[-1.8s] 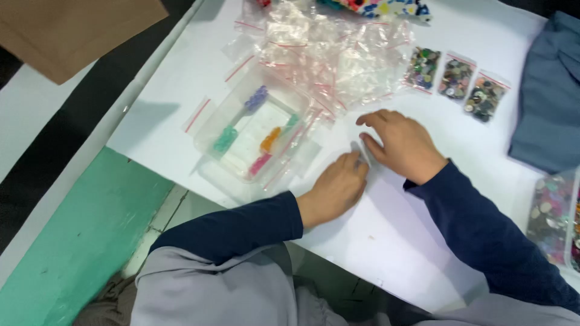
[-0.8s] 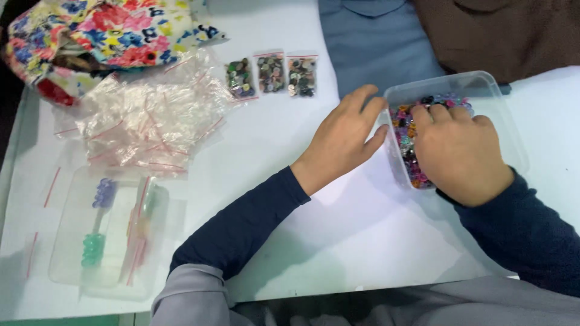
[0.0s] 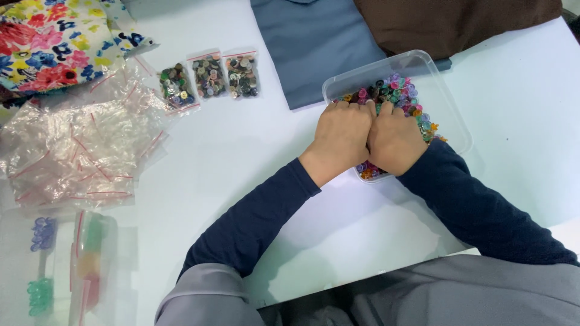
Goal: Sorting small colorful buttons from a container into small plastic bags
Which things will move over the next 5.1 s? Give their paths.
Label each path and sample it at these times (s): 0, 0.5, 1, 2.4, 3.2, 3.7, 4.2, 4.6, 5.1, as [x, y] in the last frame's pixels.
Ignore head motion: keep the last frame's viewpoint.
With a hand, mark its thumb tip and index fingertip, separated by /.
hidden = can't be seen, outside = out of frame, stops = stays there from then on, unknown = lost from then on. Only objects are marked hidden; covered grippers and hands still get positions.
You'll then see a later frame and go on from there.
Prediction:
pink button: hidden hidden hidden hidden hidden hidden [295, 142] [290, 149] [285, 156]
left hand: [355, 143]/[360, 119] [359, 127]/[359, 113] [366, 98]/[378, 87] [375, 114]/[377, 100] [373, 129]/[373, 116] [379, 121]/[375, 108] [270, 146]/[273, 136] [228, 175]/[228, 171] [255, 172]/[246, 165]
right hand: [364, 153]/[372, 111] [379, 123]/[370, 97] [388, 101]/[383, 88] [389, 112]/[388, 101] [383, 120]/[387, 117] [368, 121]/[382, 115] [294, 150]/[291, 139] [279, 156]/[278, 153] [286, 161]/[278, 151]

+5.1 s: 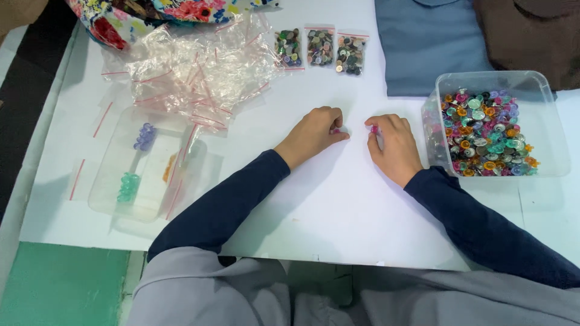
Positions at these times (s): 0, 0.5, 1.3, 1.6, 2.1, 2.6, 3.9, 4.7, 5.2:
pink button: [334, 131] [338, 132] [349, 128] [349, 125] [349, 127] hidden [350, 125] stops
pink button: hidden hidden hidden hidden hidden hidden hidden [314, 114] [307, 129]
pink button: hidden hidden hidden hidden hidden hidden hidden [352, 123] [330, 125]
left hand: [344, 135]/[338, 127] [343, 140]/[343, 134] [348, 135]/[348, 129] [347, 132]/[348, 128] [348, 133]/[348, 125] [421, 104]/[434, 89] [459, 119]/[452, 113] [313, 120]/[314, 108] [304, 133]/[307, 129]
right hand: [374, 134]/[370, 123] [374, 135]/[375, 125] [376, 132]/[375, 123] [377, 132]/[377, 121] [376, 131]/[377, 120] [428, 105]/[427, 86] [474, 112]/[470, 109] [356, 127]/[351, 120] [331, 129]/[329, 125]

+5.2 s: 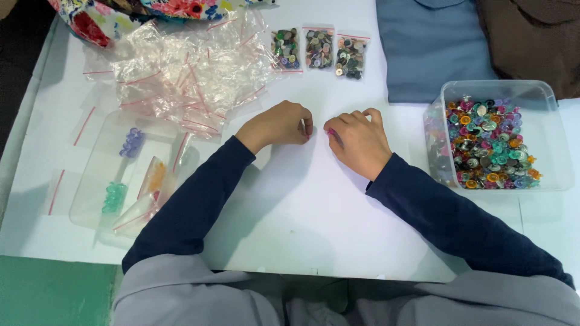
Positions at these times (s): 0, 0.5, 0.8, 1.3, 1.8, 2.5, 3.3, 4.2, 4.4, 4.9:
left hand: [304, 140]/[307, 135] [300, 136]/[304, 132] [301, 138]/[305, 130] [311, 141]/[312, 132] [325, 137]/[325, 132] [329, 137]/[329, 132] [332, 142]/[335, 128] [447, 147]/[449, 136] [457, 124]/[456, 115] [453, 127]/[450, 125]
right hand: [332, 137]/[330, 133] [334, 141]/[329, 130] [366, 118]/[356, 113] [357, 139]/[355, 132] [378, 138]/[371, 124] [363, 145]/[363, 130] [361, 139]/[361, 123] [450, 166]/[463, 111] [448, 169]/[464, 114] [471, 135]/[468, 118]

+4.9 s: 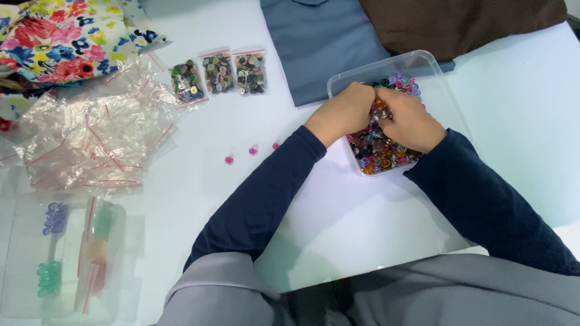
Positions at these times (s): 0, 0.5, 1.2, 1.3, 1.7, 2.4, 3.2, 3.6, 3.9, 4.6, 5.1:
pink button: hidden hidden hidden hidden hidden [350, 90] [292, 138] [271, 155] hidden hidden hidden
pink button: hidden hidden hidden hidden hidden hidden [294, 157] [292, 152] [295, 148] stops
left hand: [367, 112]/[365, 110] [376, 102]/[382, 93] [377, 93]/[383, 94] [377, 89]/[384, 90] [379, 83]/[370, 100] [352, 97]/[364, 89] [269, 161]/[268, 150] [266, 162]/[266, 143] [265, 152]/[267, 147] [267, 151]/[271, 147] [299, 115]/[301, 118]
right hand: [381, 117]/[375, 101] [397, 91]/[378, 72] [392, 94]/[381, 75] [392, 93]/[383, 74] [399, 77]/[384, 70] [377, 107]/[382, 94] [297, 158]/[296, 153] [293, 154]/[282, 137] [296, 149]/[286, 137] [297, 148]/[290, 134] [327, 98]/[321, 81]

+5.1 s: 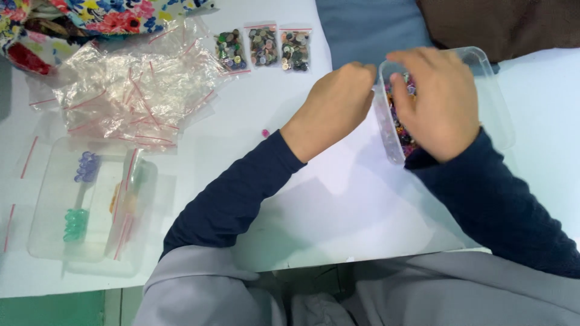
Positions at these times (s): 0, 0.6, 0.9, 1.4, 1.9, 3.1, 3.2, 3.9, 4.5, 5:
pink button: hidden hidden hidden hidden hidden [446, 74] [446, 75] [383, 91] [290, 141] [288, 136]
left hand: [359, 90]/[361, 93] [396, 114]/[401, 112] [397, 105]/[399, 108] [409, 88]/[402, 95] [417, 81]/[419, 79] [391, 113]/[393, 113] [389, 109]/[394, 113] [339, 89]/[341, 93] [265, 144]/[262, 138] [261, 148]/[259, 130]
right hand: [395, 75]/[389, 58] [397, 128]/[400, 94] [407, 110]/[403, 94] [433, 100]/[421, 77] [441, 93]/[420, 75] [439, 80]/[433, 69] [441, 78]/[433, 70] [386, 98]/[373, 86] [294, 144]/[288, 141] [291, 140]/[280, 126]

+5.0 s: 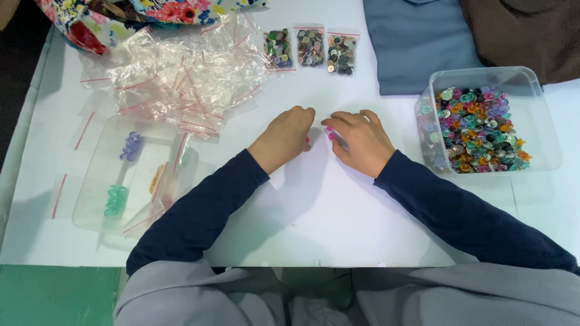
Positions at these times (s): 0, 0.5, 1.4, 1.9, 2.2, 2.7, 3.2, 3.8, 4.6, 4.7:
left hand: [303, 145]/[303, 127] [303, 136]/[309, 127] [329, 110]/[333, 96] [454, 130]/[460, 115] [436, 142]/[435, 134] [436, 117]/[436, 113] [441, 105]/[432, 112] [447, 101]/[450, 97] [434, 117]/[443, 127] [437, 115]/[444, 126]
right hand: [334, 140]/[325, 125] [333, 138]/[328, 132] [364, 114]/[358, 100] [499, 97]/[481, 89] [451, 147]/[453, 104] [447, 125]/[446, 103] [498, 93]/[472, 88] [484, 108]/[475, 91] [464, 131]/[460, 130] [471, 127]/[470, 127]

